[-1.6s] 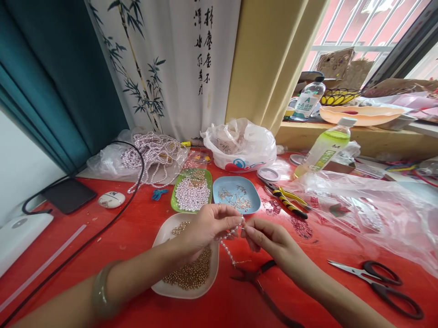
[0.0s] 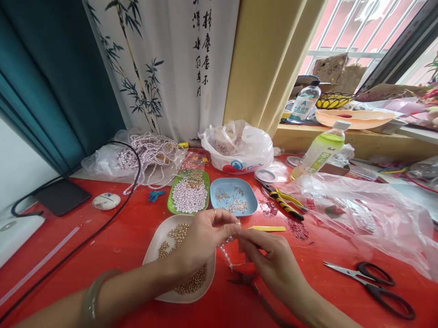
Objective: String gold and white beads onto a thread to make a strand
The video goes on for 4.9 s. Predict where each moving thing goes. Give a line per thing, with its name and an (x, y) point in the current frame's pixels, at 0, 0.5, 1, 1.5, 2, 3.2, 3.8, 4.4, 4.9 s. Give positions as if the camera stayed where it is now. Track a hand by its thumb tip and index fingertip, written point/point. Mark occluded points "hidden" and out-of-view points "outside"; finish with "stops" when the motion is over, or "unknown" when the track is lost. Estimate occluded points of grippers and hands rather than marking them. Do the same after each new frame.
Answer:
pearl bead strand on thread: (223, 248) (220, 242) (221, 239) (224, 243) (228, 247) (228, 248) (230, 250) (230, 247) (229, 246)
left hand: (241, 226)/(239, 226) (242, 220)/(235, 212) (232, 218)/(239, 213) (241, 225)/(241, 217) (242, 230)/(242, 233) (239, 237)/(239, 237) (240, 232)/(246, 229) (240, 230)/(245, 230) (242, 228)/(243, 230)
right hand: (242, 237)/(232, 245) (246, 238)/(233, 239) (244, 228)/(237, 230) (250, 228)/(243, 223) (251, 227)/(246, 237) (250, 234)/(247, 240) (253, 228)/(248, 229) (254, 229)/(247, 231) (252, 233)/(250, 235)

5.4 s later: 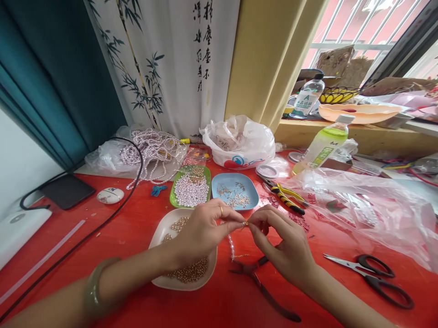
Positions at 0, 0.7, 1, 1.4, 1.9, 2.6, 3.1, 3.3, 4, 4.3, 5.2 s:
pearl bead strand on thread: (230, 240) (229, 240) (230, 241) (230, 241) (224, 236) (225, 245) (219, 239) (218, 239) stops
left hand: (242, 223)/(246, 222) (244, 229)/(253, 220) (244, 236)/(245, 228) (242, 231)/(244, 231) (239, 215)/(244, 221) (243, 221)/(245, 227) (239, 206)/(233, 205) (242, 211)/(237, 209) (241, 215)/(242, 215) (245, 222)/(244, 227) (240, 229)/(241, 229)
right hand: (256, 223)/(253, 231) (256, 223)/(251, 231) (256, 224)/(251, 233) (254, 224)/(252, 233) (242, 225)/(238, 222) (251, 235)/(240, 239) (249, 229)/(240, 227) (248, 228)/(238, 227) (254, 218)/(250, 223) (255, 221)/(248, 224) (256, 225)/(247, 230)

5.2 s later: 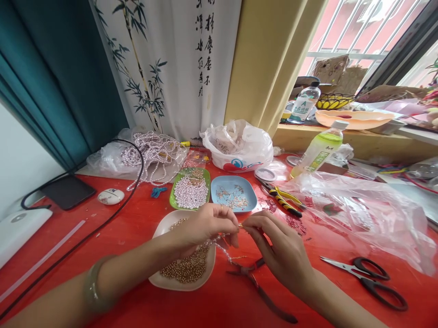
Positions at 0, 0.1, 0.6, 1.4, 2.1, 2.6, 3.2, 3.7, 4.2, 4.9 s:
pearl bead strand on thread: (215, 242) (214, 242) (221, 241) (225, 242) (220, 241) (220, 243) (222, 247) (221, 247) (217, 244) (224, 246)
left hand: (238, 229)/(239, 230) (237, 230)/(241, 230) (241, 225)/(245, 224) (244, 228)/(248, 235) (240, 215)/(239, 217) (243, 220)/(243, 217) (244, 220)/(246, 220) (244, 219)/(247, 218) (242, 216)/(245, 217) (242, 225)/(243, 227)
right hand: (253, 226)/(245, 231) (253, 226)/(245, 230) (258, 219)/(252, 223) (251, 221)/(246, 225) (237, 226)/(233, 222) (243, 224)/(239, 224) (243, 230)/(235, 231) (243, 230)/(236, 231) (246, 228)/(241, 232) (255, 221)/(243, 220)

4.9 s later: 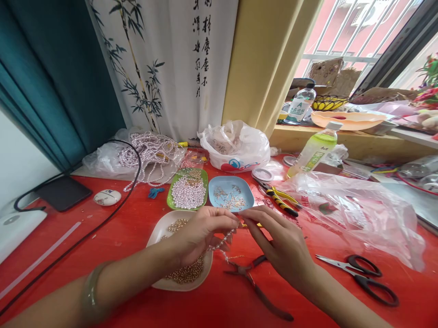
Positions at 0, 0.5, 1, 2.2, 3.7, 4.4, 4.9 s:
pearl bead strand on thread: (220, 245) (217, 244) (217, 242) (212, 207) stops
yellow tweezers: hidden hidden hidden (239, 183) (230, 189) stops
left hand: (238, 225)/(239, 226) (237, 224)/(239, 225) (238, 225)/(235, 229) (222, 184)/(223, 184) (222, 187)/(223, 188) (222, 186)/(221, 186) (220, 186)/(219, 188)
right hand: (251, 221)/(240, 220) (253, 227)/(240, 221) (254, 232)/(239, 226) (239, 176)/(233, 185) (231, 189)/(235, 201) (234, 189)/(232, 197) (233, 192)/(231, 200)

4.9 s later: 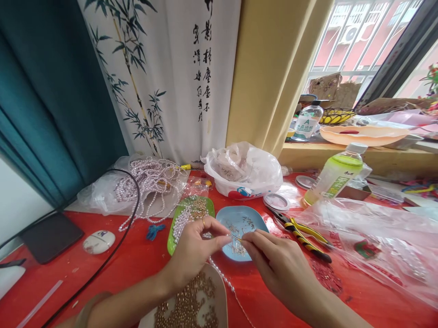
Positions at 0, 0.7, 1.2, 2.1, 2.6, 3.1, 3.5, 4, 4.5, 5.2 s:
pearl bead strand on thread: (218, 269) (218, 270) (218, 269) (218, 268) (220, 268) (220, 268) (220, 269) (220, 268) (227, 272) (228, 269)
yellow tweezers: (241, 240) (240, 242) (239, 240) (239, 241) (241, 241) (241, 240) (240, 243) (261, 239) (262, 241) (256, 253)
left hand: (230, 236)/(228, 235) (231, 239)/(229, 240) (233, 239)/(234, 237) (232, 239)/(234, 238) (233, 241)/(235, 240) (233, 241)/(235, 241) (233, 243)/(235, 241) (234, 239)/(234, 237) (235, 244)/(238, 253) (239, 246)/(234, 255)
right hand: (247, 243)/(244, 251) (244, 242)/(249, 264) (241, 239)/(247, 260) (241, 243)/(247, 258) (243, 240)/(251, 260) (245, 241)/(250, 260) (244, 242)/(250, 261) (243, 240)/(245, 252) (243, 242)/(243, 252) (249, 254)/(242, 258)

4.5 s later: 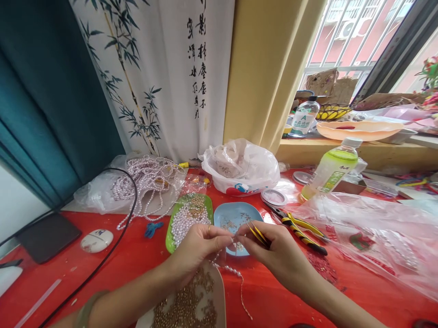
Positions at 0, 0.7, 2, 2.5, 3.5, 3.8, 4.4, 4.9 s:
pearl bead strand on thread: (224, 266) (225, 263) (227, 269) (219, 266) (224, 264) (226, 262) (226, 255) (223, 261)
yellow tweezers: (259, 235) (253, 247) (259, 244) (251, 244) (252, 236) (248, 235) (268, 257) (260, 271)
left hand: (232, 238)/(235, 248) (235, 241)/(231, 249) (239, 261)/(234, 256) (233, 238)/(224, 237) (230, 234)/(228, 232) (227, 230)/(227, 231) (219, 219)/(220, 222) (226, 227)/(223, 229)
right hand: (240, 237)/(240, 247) (246, 248)/(239, 252) (239, 244)/(237, 253) (233, 251)/(233, 262) (235, 239)/(241, 253) (246, 224)/(244, 240) (272, 254)/(271, 262) (245, 247)/(243, 249)

